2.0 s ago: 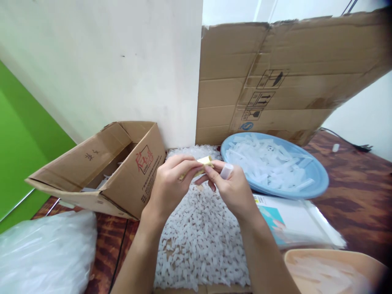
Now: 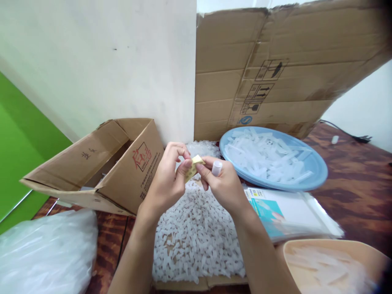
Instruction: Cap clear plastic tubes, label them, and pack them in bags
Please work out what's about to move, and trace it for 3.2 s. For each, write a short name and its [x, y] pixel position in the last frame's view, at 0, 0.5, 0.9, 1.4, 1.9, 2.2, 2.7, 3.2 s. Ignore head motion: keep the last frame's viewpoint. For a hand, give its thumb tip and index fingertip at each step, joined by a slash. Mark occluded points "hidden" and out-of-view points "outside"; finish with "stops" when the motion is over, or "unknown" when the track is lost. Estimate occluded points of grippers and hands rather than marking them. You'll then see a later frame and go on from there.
clear capped plastic tube: [217, 168] [216, 169] [215, 169] [204, 174] [205, 174] [205, 172] [206, 173] [208, 174]
left hand: [192, 158]/[192, 163] [192, 161]/[193, 164] [192, 159]/[192, 164] [203, 166]/[204, 175] [203, 166]/[200, 162] [186, 149]/[188, 161] [193, 155]/[193, 140] [210, 167]/[217, 153]
right hand: [194, 162]/[196, 176] [194, 162]/[194, 175] [195, 163]/[196, 176] [192, 166]/[189, 179] [195, 171]/[188, 177] [194, 171]/[191, 179] [196, 171]/[191, 178] [199, 171]/[193, 180]

